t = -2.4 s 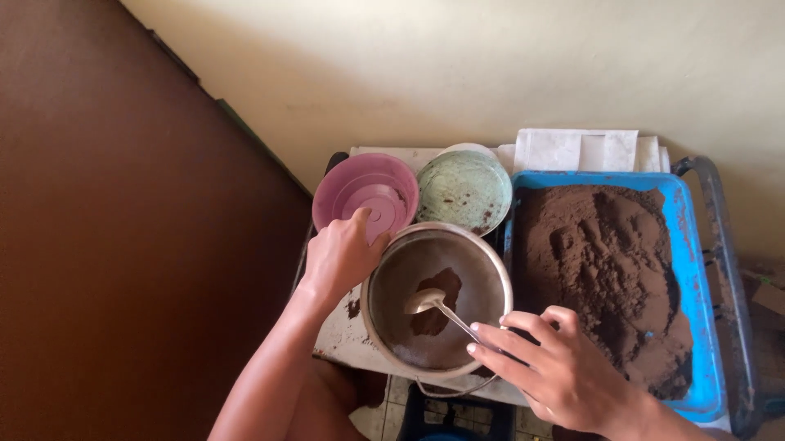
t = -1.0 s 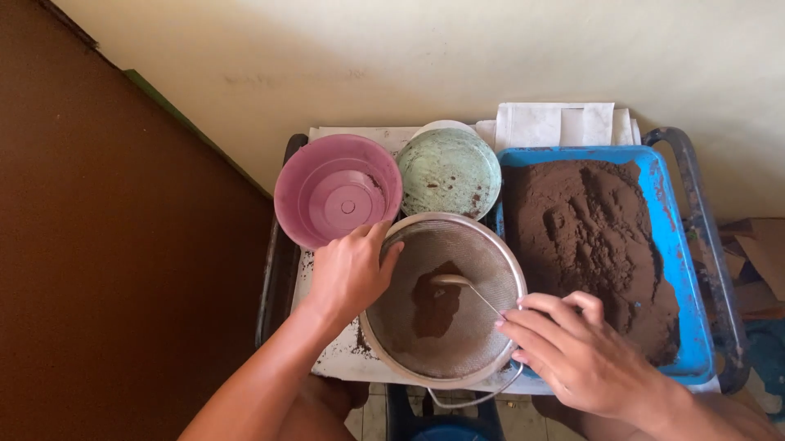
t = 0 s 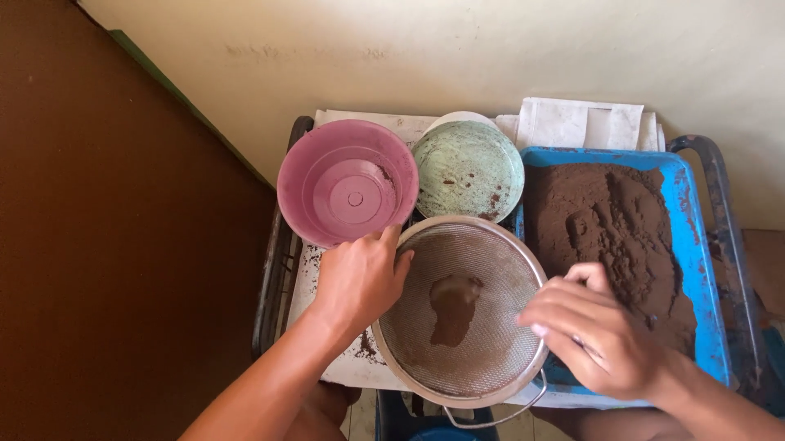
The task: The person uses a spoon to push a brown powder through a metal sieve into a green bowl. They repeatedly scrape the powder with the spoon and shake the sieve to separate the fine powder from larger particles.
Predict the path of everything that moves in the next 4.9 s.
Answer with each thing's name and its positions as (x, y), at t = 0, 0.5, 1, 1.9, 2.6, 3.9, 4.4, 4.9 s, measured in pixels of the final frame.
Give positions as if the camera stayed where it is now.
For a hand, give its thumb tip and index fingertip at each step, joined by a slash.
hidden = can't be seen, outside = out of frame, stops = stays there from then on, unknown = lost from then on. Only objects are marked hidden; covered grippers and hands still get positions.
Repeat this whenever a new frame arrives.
metal spoon: (513, 307) (509, 308) (526, 306) (516, 309) (527, 292) (532, 303) (535, 301) (513, 315)
right hand: (538, 328)/(522, 326) (547, 337)/(526, 329) (575, 342)/(550, 329) (557, 347)/(531, 334) (550, 329)/(533, 315) (563, 351)/(544, 334) (566, 347)/(547, 333) (546, 356)/(522, 338)

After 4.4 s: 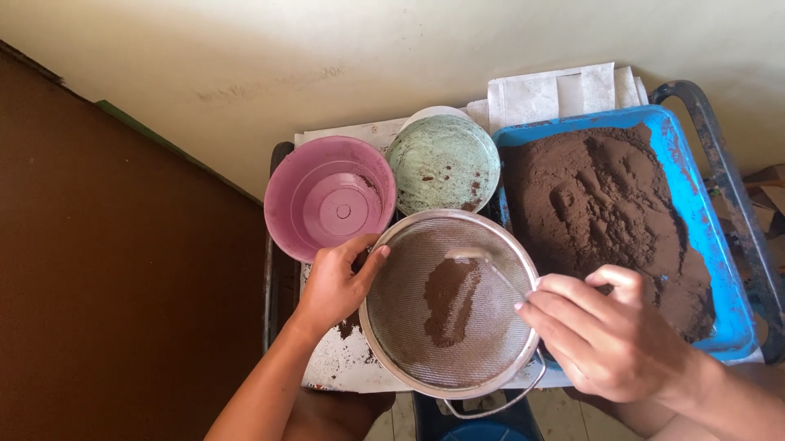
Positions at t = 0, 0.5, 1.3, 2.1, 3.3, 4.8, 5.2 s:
metal spoon: (509, 283) (491, 300) (488, 298) (475, 330) (489, 289) (500, 326) (510, 292)
right hand: (544, 325)/(526, 314) (528, 337)/(504, 323) (527, 326)/(497, 317) (513, 355)/(490, 347) (525, 332)/(501, 316) (535, 361)/(522, 356) (536, 326)/(523, 321)

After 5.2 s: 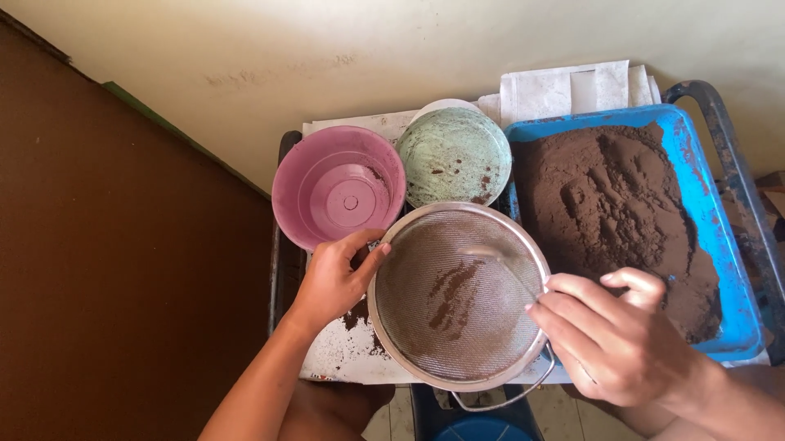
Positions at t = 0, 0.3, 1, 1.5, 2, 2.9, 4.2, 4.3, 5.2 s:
metal spoon: (521, 285) (492, 339) (486, 341) (489, 321) (501, 297) (511, 284) (500, 295) (499, 287) (498, 319)
right hand: (548, 320)/(534, 315) (532, 373)/(517, 366) (523, 376)/(504, 365) (527, 357)/(505, 343) (532, 336)/(515, 321) (539, 317)/(523, 311) (546, 336)/(518, 322) (550, 333)/(517, 316) (542, 354)/(517, 345)

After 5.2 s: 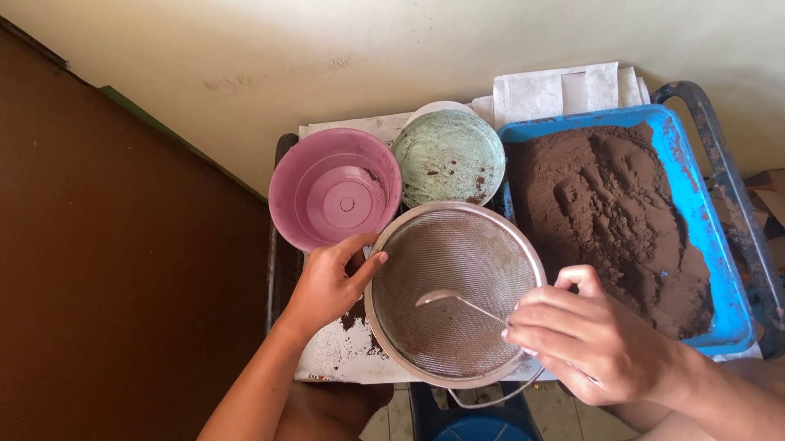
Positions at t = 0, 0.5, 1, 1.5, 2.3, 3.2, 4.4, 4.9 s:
round metal mesh sieve: (455, 294) (454, 294) (429, 292) (391, 170) (399, 217) (415, 230) (407, 232) (409, 234)
metal spoon: (491, 315) (503, 286) (673, 199) outside (465, 311) (487, 311) (482, 309) (450, 336)
left hand: (384, 257)/(378, 241) (387, 262)/(380, 238) (364, 261)/(370, 241) (318, 211)/(333, 195) (313, 240)/(326, 218) (319, 246)/(335, 228) stops
right hand: (533, 347)/(510, 340) (529, 313)/(517, 310) (720, 225)/(696, 228) outside (506, 334)/(477, 330) (530, 330)/(494, 324) (498, 317)/(477, 310) (462, 367)/(450, 354)

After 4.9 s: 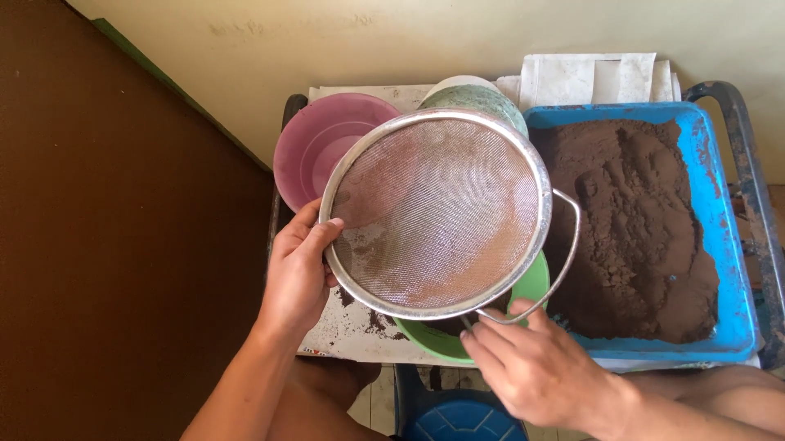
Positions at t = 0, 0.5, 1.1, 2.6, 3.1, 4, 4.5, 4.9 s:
metal spoon: (469, 323) hidden hidden (540, 280) (536, 276) (530, 271) (543, 276) (566, 270)
right hand: (480, 356)/(467, 341) (499, 337)/(479, 321) (542, 288)/(508, 287) (541, 275)/(535, 279) (526, 284)/(531, 306) (528, 272)/(530, 276) (538, 277)/(538, 271) (559, 275)/(563, 279)

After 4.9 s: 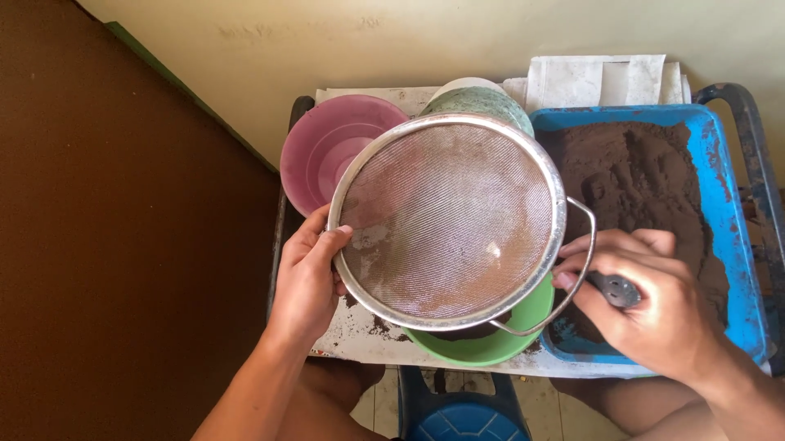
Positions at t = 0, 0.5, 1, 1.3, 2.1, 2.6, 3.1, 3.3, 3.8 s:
metal spoon: (570, 274) (514, 328) (519, 314) (511, 319) (533, 297) (529, 308) (559, 295) (550, 285) (563, 261)
right hand: (563, 279)/(567, 283) (506, 332)/(498, 319) (514, 320)/(505, 310) (499, 330)/(491, 312) (558, 310)/(530, 322) (558, 326)/(532, 338) (576, 320)/(557, 322) (574, 303)/(542, 302) (572, 284)/(563, 285)

